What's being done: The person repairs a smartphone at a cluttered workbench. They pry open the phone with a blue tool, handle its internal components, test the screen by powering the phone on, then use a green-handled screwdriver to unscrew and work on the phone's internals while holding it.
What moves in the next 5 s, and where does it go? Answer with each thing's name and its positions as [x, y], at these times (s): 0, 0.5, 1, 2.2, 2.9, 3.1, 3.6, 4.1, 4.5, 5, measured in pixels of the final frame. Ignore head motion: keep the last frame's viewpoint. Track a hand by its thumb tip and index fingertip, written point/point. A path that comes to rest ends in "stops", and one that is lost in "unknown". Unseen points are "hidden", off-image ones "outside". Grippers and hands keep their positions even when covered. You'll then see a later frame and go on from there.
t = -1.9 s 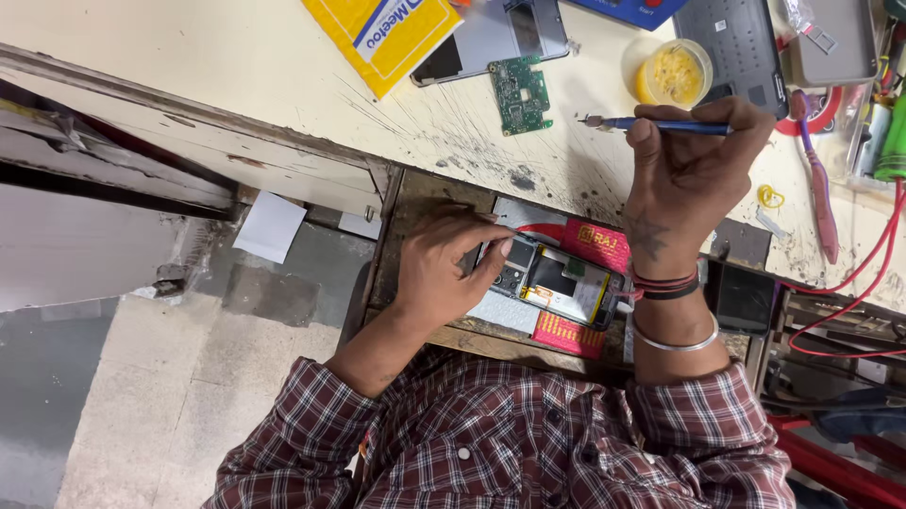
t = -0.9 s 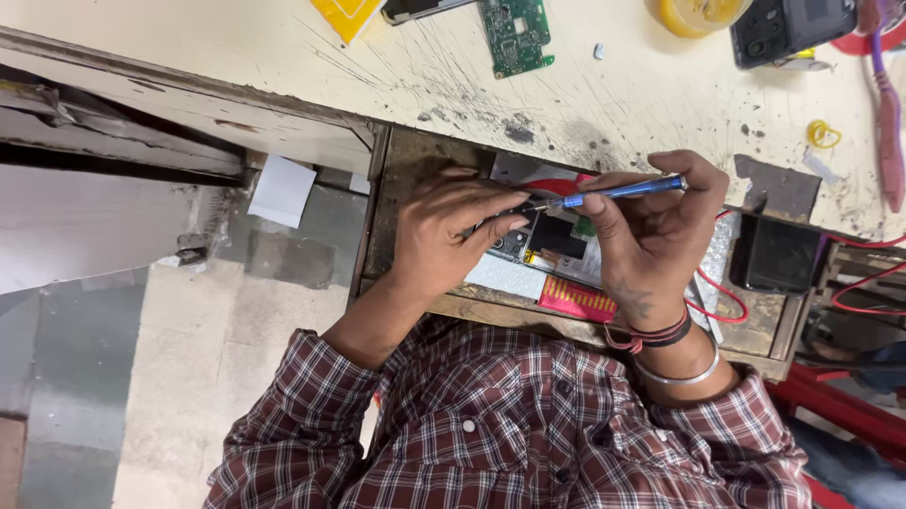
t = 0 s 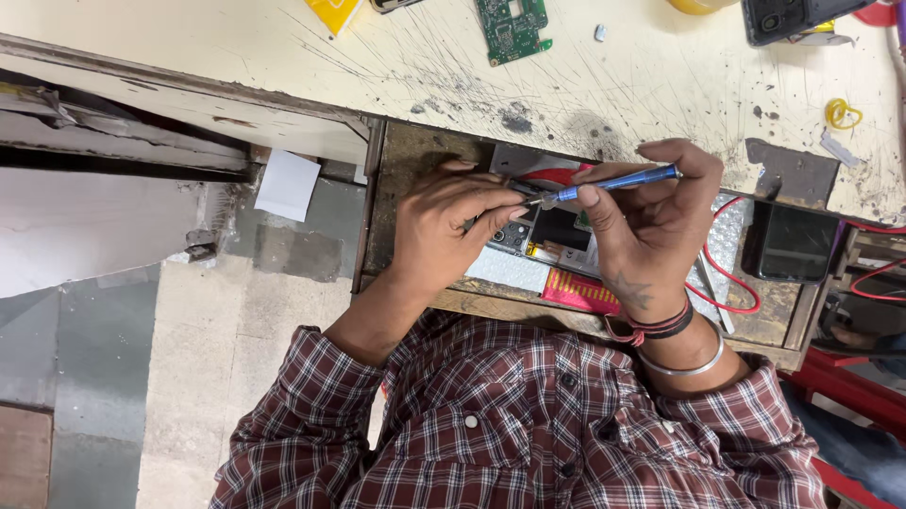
blue precision screwdriver: [606, 185] [591, 196] [572, 202] [646, 224] [817, 338] [870, 356] [802, 368] [768, 365] [723, 360] [700, 340]
smartphone with back removed: [555, 233] [542, 229] [506, 244] [703, 264] [868, 406] [868, 406] [785, 321] [709, 289] [673, 284] [656, 282]
green circuit board: [512, 27] [512, 27] [512, 27] [512, 27] outside outside outside stops
left hand: [523, 211]/[514, 196] [506, 200]/[499, 186] [469, 221]/[456, 205] [689, 246]/[684, 191] unknown
right hand: [585, 189]/[648, 163] [563, 194]/[626, 161] [523, 216]/[584, 188] [804, 260]/outside outside outside outside outside outside outside

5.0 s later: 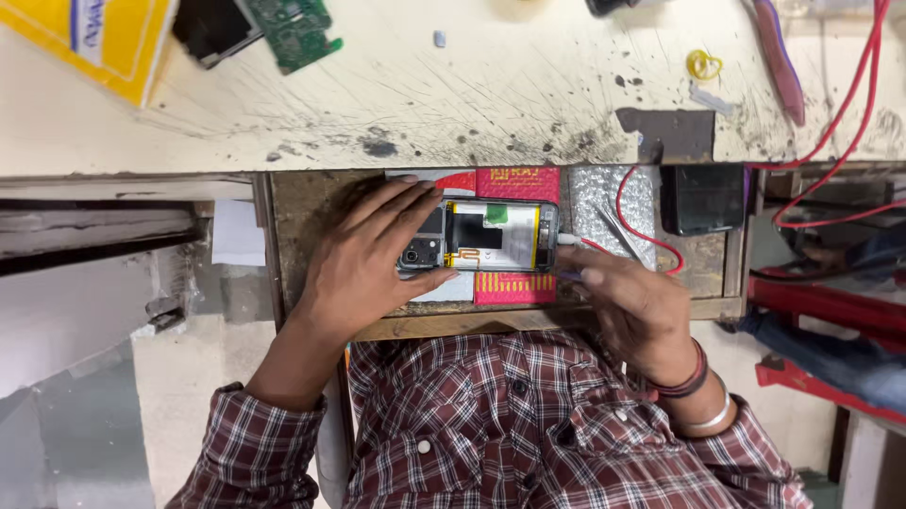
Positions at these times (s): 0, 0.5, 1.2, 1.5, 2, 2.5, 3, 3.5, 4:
blue precision screwdriver: [573, 276] [571, 278] [564, 272] [610, 168] [522, 88] stops
smartphone with back removed: [478, 235] [468, 237] [456, 242] [456, 239] [459, 238] [451, 230] [473, 224] stops
left hand: [451, 270]/[434, 192] [422, 284]/[404, 199] [400, 309]/[381, 218] [399, 320]/[376, 224] [383, 316]/[362, 221] [345, 293]/[322, 190] [457, 187]/[481, 135] outside outside
right hand: [586, 278]/[589, 264] [558, 306]/[565, 280] [544, 318]/[548, 289] [572, 248]/[631, 189] [545, 66]/[525, 15] outside outside outside outside

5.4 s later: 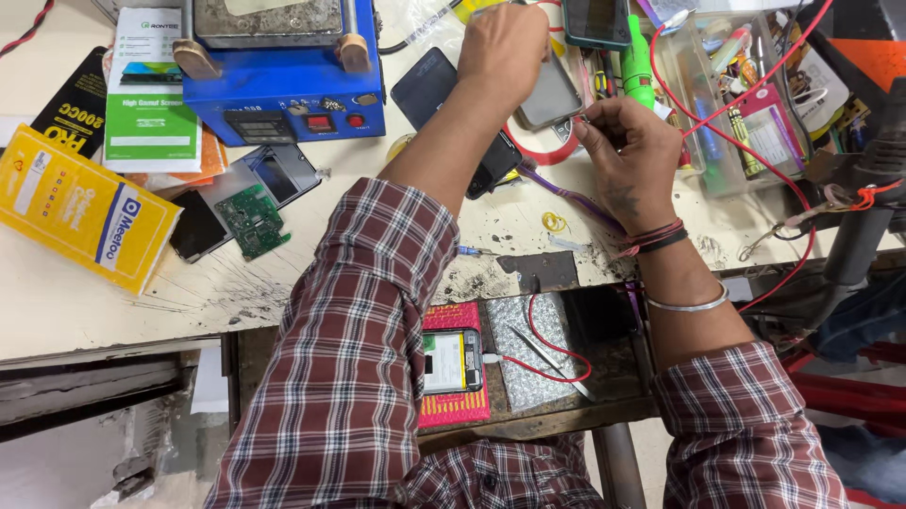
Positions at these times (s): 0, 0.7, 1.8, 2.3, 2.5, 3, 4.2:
smartphone with back removed: [442, 362] [442, 362] [442, 362] [442, 362] [442, 362] [401, 386] [405, 381]
gray phone case: [548, 88] [330, 239] stops
small SIM card tray: [578, 117] [529, 335] outside outside outside [396, 487] outside
left hand: [541, 46]/[539, 45] [400, 427]/[414, 402] [356, 508]/[360, 450] outside/[354, 457] outside/[350, 461] outside/[340, 452] [313, 488]/[361, 443]
right hand: [578, 124]/[590, 117] [554, 326]/[541, 302] [395, 498]/[390, 487] [382, 503]/[379, 494] [389, 499]/[388, 488] [427, 482]/[430, 472] [493, 505]/[495, 493]

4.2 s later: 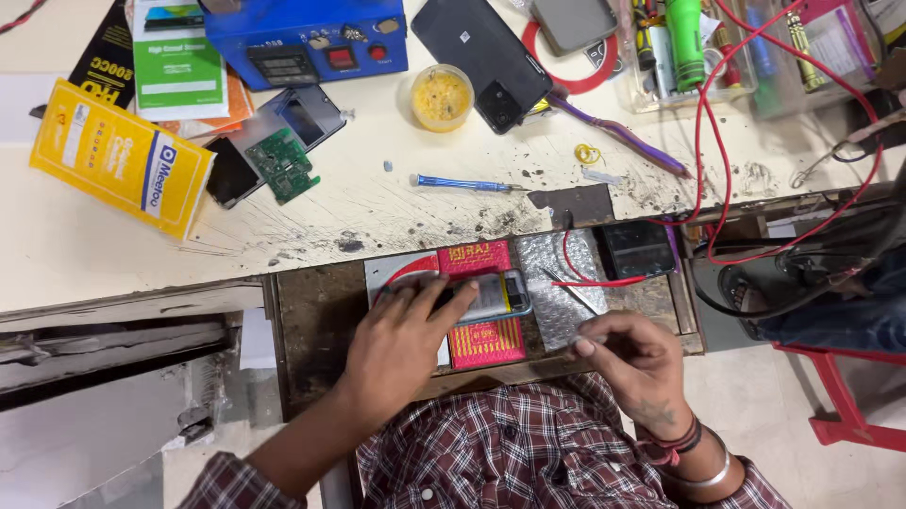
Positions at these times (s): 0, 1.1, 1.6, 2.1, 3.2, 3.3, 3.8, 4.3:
smartphone with back removed: [464, 300] [471, 308] [477, 307] [489, 298] [556, 293] [567, 264] [511, 241] [475, 231]
red charging cable: [566, 252] [492, 159] [502, 157] [529, 158] [628, 202] [651, 195] [632, 203] [632, 203]
small SIM card tray: [578, 339] [541, 363] hidden hidden hidden hidden hidden hidden
left hand: [428, 326]/[470, 284] [481, 342]/[500, 312] [493, 337]/[502, 297] [498, 331]/[502, 302] [495, 369]/[432, 295] [474, 384]/[379, 236] [429, 215]/[558, 204] [389, 190]/[494, 188]
right hand: [586, 345]/[588, 335] [552, 371]/[553, 358] [549, 352]/[548, 328] [508, 386]/[560, 299] [606, 340]/[624, 312] [614, 336]/[616, 308] [543, 334]/[539, 307] [547, 284]/[549, 262]

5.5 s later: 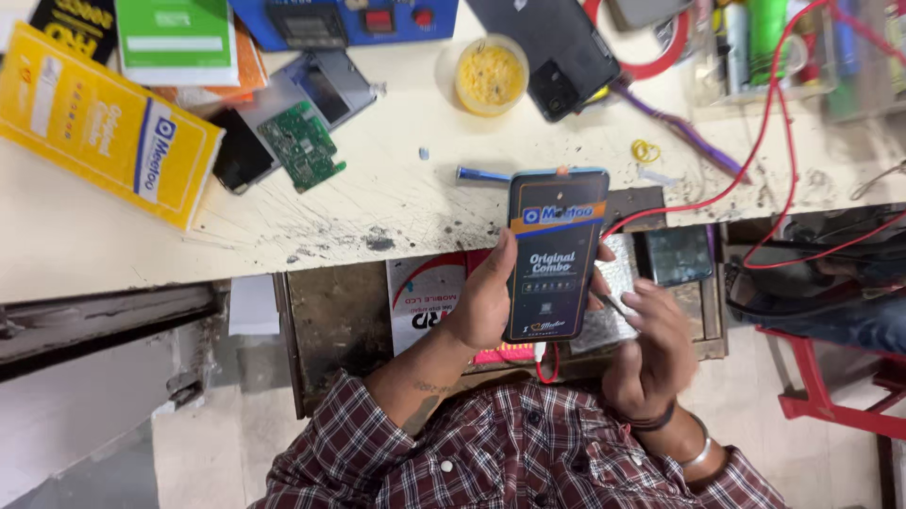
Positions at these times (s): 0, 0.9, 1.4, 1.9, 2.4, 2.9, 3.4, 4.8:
smartphone with back removed: [553, 256] [553, 279] [562, 284] [557, 274] [558, 282] [553, 309] [501, 321] [590, 242]
left hand: [498, 227]/[590, 219] [498, 252]/[586, 248] [508, 262]/[597, 259] [504, 251]/[592, 252] [506, 258]/[596, 249] [498, 277]/[597, 263] [448, 283]/[549, 271] [561, 227]/[619, 214]
right hand: [634, 339]/[635, 315] [570, 379]/[568, 341] outside/[594, 501] outside [641, 360]/[620, 355] [611, 362]/[591, 353] [578, 364]/[559, 358] [631, 309]/[615, 300]

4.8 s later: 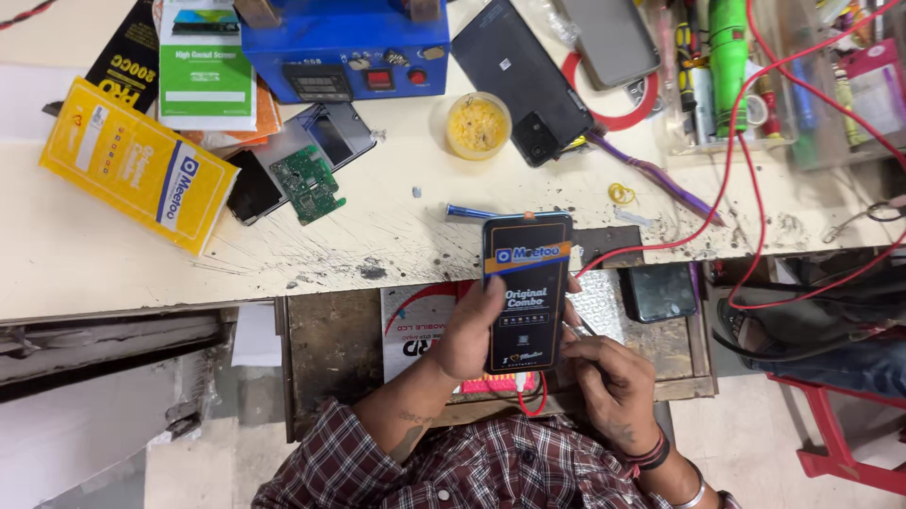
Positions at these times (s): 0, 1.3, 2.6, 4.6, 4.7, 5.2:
smartphone with back removed: [527, 293] [501, 302] [556, 393] [507, 242] [511, 227] [513, 212]
left hand: [494, 278]/[559, 265] [488, 301]/[532, 268] [567, 405]/[595, 353] [526, 261]/[552, 213] [529, 247]/[555, 201] [532, 229]/[558, 188]
right hand: [587, 362]/[570, 352] [524, 382]/[521, 404] [568, 437]/[551, 402] outside outside outside

